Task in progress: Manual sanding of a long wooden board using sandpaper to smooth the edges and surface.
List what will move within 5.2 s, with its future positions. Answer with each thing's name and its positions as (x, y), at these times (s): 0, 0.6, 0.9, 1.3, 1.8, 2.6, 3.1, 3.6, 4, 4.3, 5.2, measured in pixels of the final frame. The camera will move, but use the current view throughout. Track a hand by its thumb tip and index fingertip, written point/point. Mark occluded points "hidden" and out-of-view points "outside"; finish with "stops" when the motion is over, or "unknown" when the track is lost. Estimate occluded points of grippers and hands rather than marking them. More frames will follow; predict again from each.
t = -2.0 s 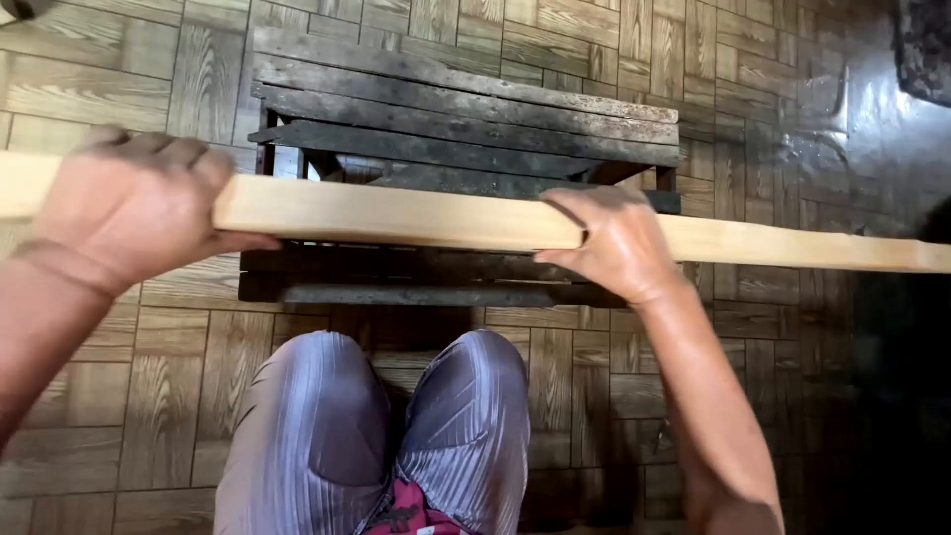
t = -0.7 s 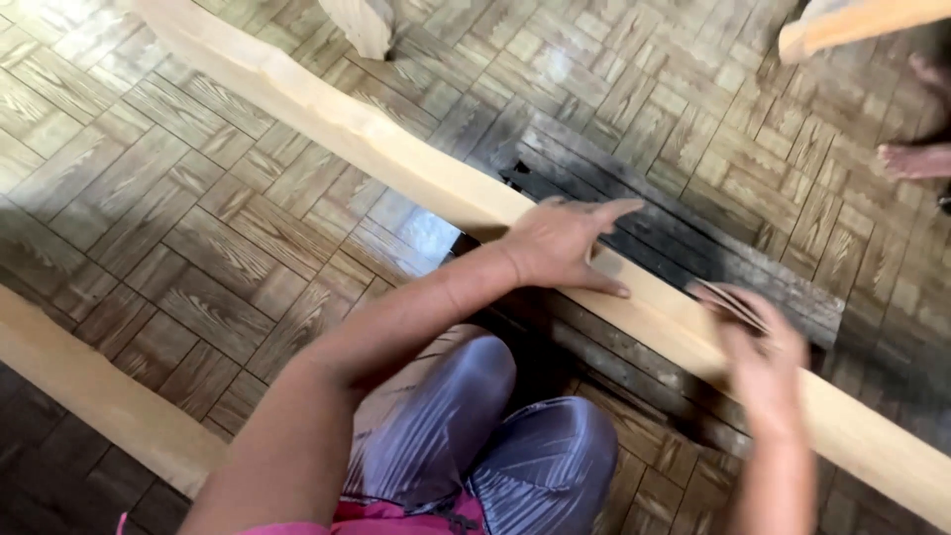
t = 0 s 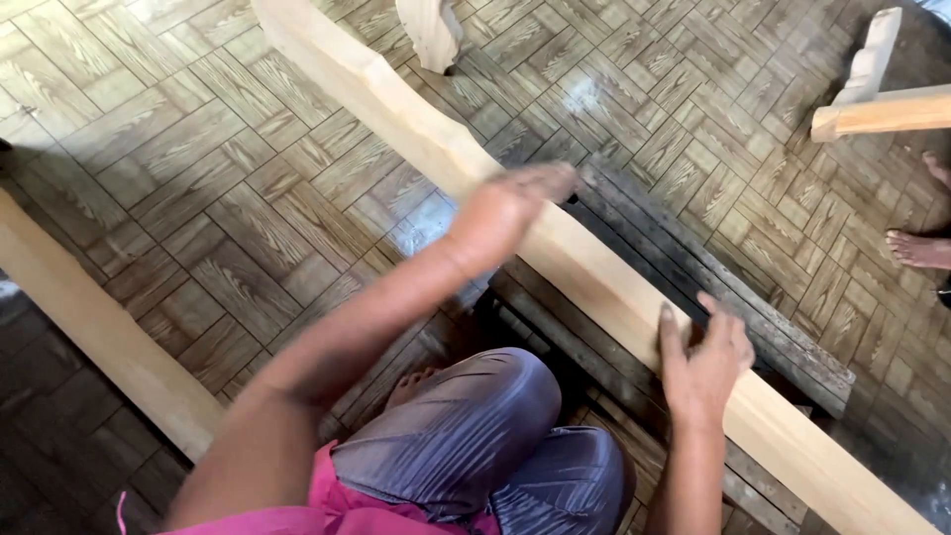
long pale carved wooden board: (654, 327) (672, 342) (677, 344) (677, 346) (677, 340) (675, 348) (677, 346) (676, 348) (676, 347) (677, 347) (690, 353)
reddish-brown piece of sandpaper: (550, 183) (509, 189) (578, 235) (593, 237) (466, 163) (465, 150) (489, 161) (543, 226) (514, 195) (583, 266) (597, 249)
left hand: (547, 197)/(571, 182) (538, 214)/(544, 201) (587, 258)/(614, 251) (613, 273)/(625, 264) (491, 194)/(495, 167) (479, 185)/(491, 157) (478, 178)/(519, 175) (553, 259)/(571, 233) (508, 232)/(530, 214) (582, 294)/(618, 284) (585, 278)/(627, 268)
right hand: (666, 314)/(699, 297) (685, 352)/(717, 329) (689, 351)/(715, 328) (688, 347)/(713, 325) (683, 341)/(707, 319) (680, 348)/(707, 327) (681, 352)/(708, 329) (679, 354)/(707, 330) (680, 354)/(707, 331) (680, 357)/(709, 331) (693, 367)/(729, 335)

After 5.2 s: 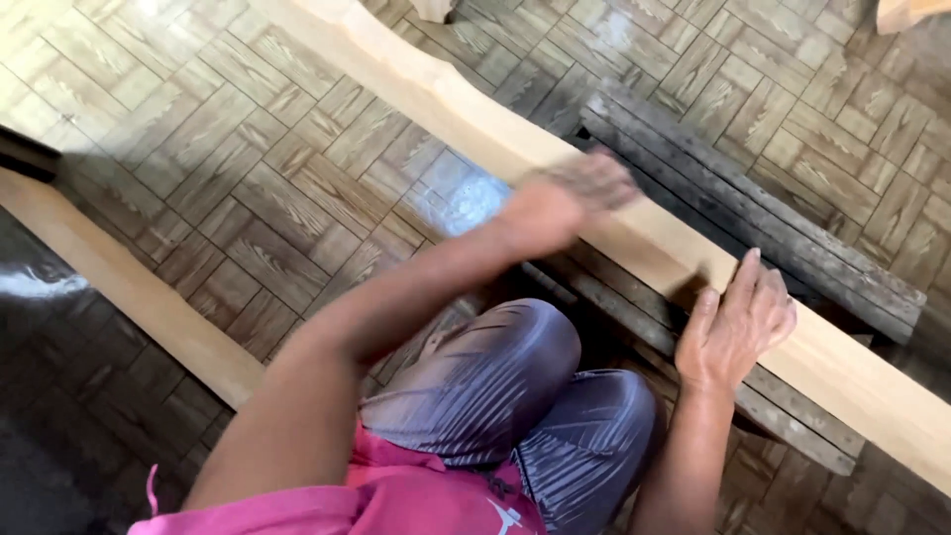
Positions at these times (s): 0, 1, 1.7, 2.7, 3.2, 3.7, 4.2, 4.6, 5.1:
long pale carved wooden board: (710, 276) (702, 280) (699, 281) (711, 286) (699, 280) (699, 279) (696, 282) (652, 249) (641, 239)
reddish-brown piece of sandpaper: (602, 178) (444, 74) (503, 125) (468, 112) (637, 224) (546, 163) (462, 108) (425, 80) (354, 41)
left hand: (593, 212)/(636, 194) (472, 108)/(476, 71) (497, 156)/(522, 157) (481, 145)/(500, 115) (630, 257)/(669, 242) (565, 175)/(585, 166) (465, 147)/(492, 113) (440, 105)/(448, 68) (375, 67)/(385, 48)
right hand: (712, 289)/(755, 253) (705, 289)/(741, 256) (702, 294)/(739, 259) (710, 294)/(750, 254) (699, 295)/(739, 255) (696, 291)/(741, 257) (699, 290)/(736, 256) (621, 231)/(656, 199) (593, 208)/(623, 182)

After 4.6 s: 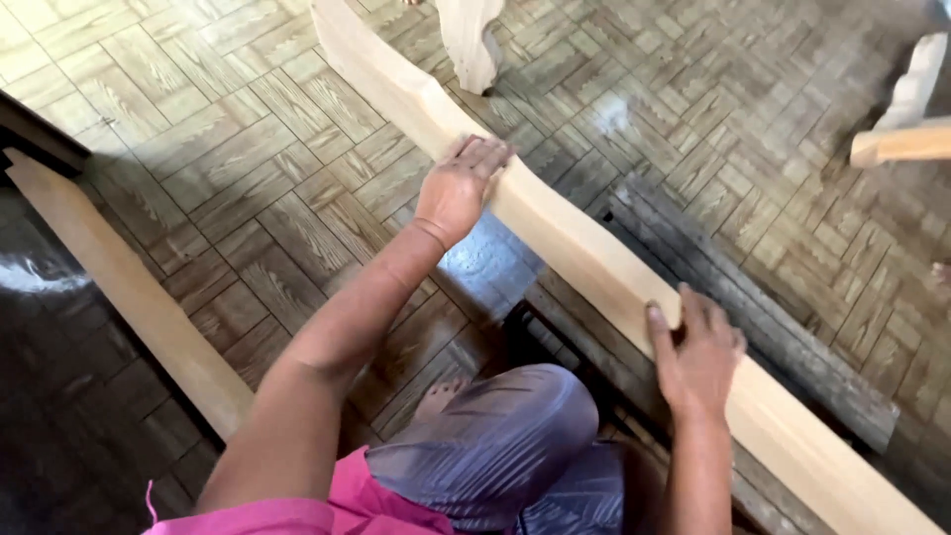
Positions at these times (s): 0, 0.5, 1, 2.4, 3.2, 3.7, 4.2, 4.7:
reddish-brown piece of sandpaper: (487, 153) (429, 109) (472, 147) (445, 101) (444, 94) (446, 104) (496, 148) (540, 212)
left hand: (497, 176)/(509, 146) (443, 134)/(454, 119) (485, 169)/(500, 148) (440, 136)/(477, 121) (452, 122)/(464, 100) (439, 126)/(474, 110) (514, 168)/(521, 143) (546, 250)/(562, 217)
right hand: (651, 314)/(681, 289) (626, 289)/(651, 268) (625, 290)/(653, 269) (626, 291)/(656, 267) stops

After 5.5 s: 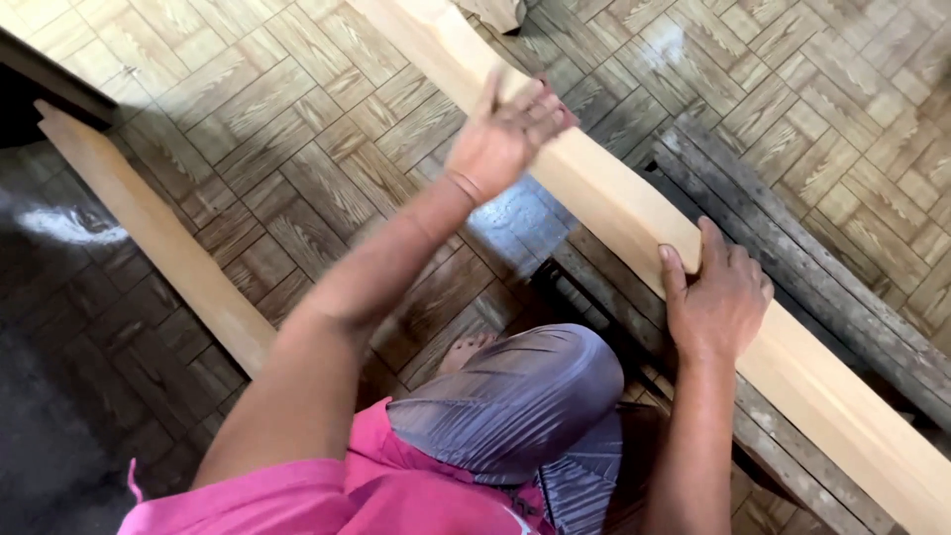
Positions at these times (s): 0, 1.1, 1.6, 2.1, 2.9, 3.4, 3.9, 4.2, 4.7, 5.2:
long pale carved wooden board: (716, 291) (716, 298) (716, 295) (712, 291) (705, 284) (699, 276) (690, 274) stops
reddish-brown piece of sandpaper: (545, 110) (547, 113) (675, 234) (533, 99) (448, 14) (415, 3) (472, 106) (523, 111) (438, 68) outside
left hand: (535, 145)/(576, 117) (532, 133)/(576, 111) (688, 271)/(704, 249) (535, 132)/(552, 106) (464, 54)/(474, 16) (419, 43)/outside (482, 139)/(477, 107) (527, 139)/(527, 102) (446, 73)/(449, 78) (423, 29)/outside
right hand: (668, 248)/(707, 223) (671, 248)/(709, 226) (703, 260)/(719, 223) (694, 255)/(709, 226) (691, 250)/(706, 222) (692, 248)/(708, 224) (689, 246)/(705, 228) stops

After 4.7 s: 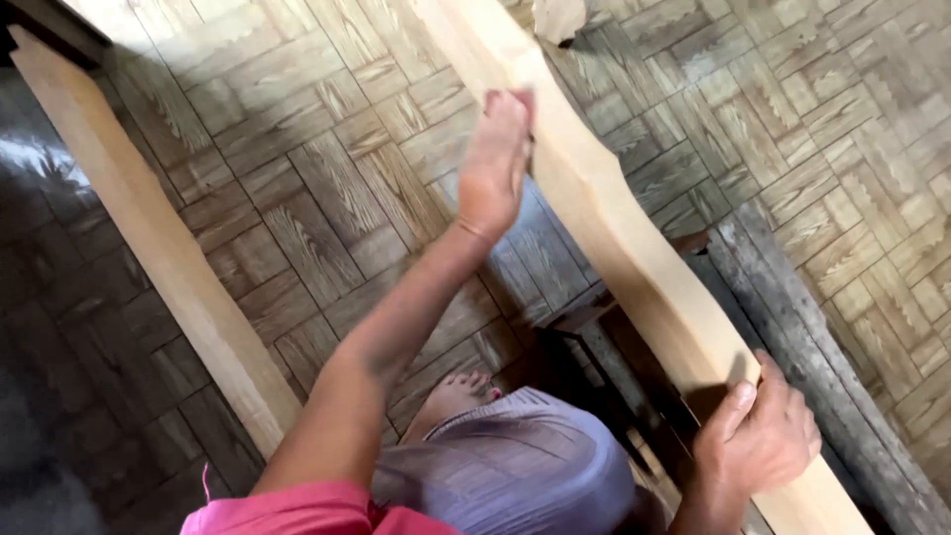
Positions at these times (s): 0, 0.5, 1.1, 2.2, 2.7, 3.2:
reddish-brown piece of sandpaper: (511, 108) (481, 18) (491, 13) (510, 25) hidden hidden
left hand: (518, 115)/(522, 124) (504, 60)/(497, 15) (511, 53)/(509, 10) (512, 53)/(534, 26) (504, 36)/(546, 14) unknown
right hand: (749, 390)/(762, 357) (751, 391)/(765, 359) (749, 382)/(759, 365) (749, 373)/(764, 367) (754, 372)/(762, 366) (747, 358)/(758, 356)

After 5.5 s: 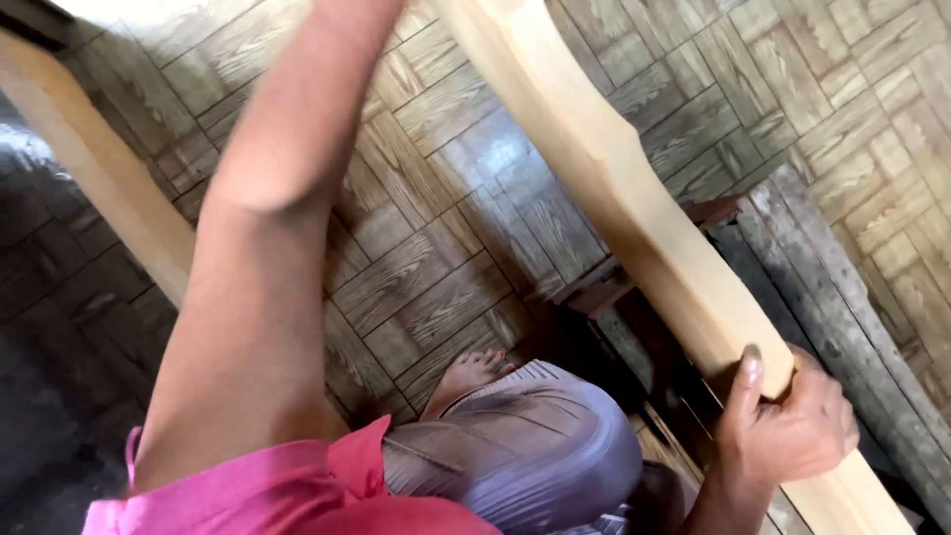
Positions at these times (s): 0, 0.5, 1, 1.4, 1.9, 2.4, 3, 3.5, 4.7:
long pale carved wooden board: (777, 406) (777, 406) (783, 411) (814, 459) (840, 493) (830, 487) (811, 456) (784, 433) (765, 422)
reddish-brown piece of sandpaper: hidden hidden hidden (632, 127) (766, 308) (829, 432) outside outside outside
right hand: (753, 357)/(784, 352) (738, 364)/(785, 349) (750, 369)/(790, 353) (761, 425)/(836, 406) (813, 472)/(902, 467) (789, 443)/(830, 413) outside outside outside

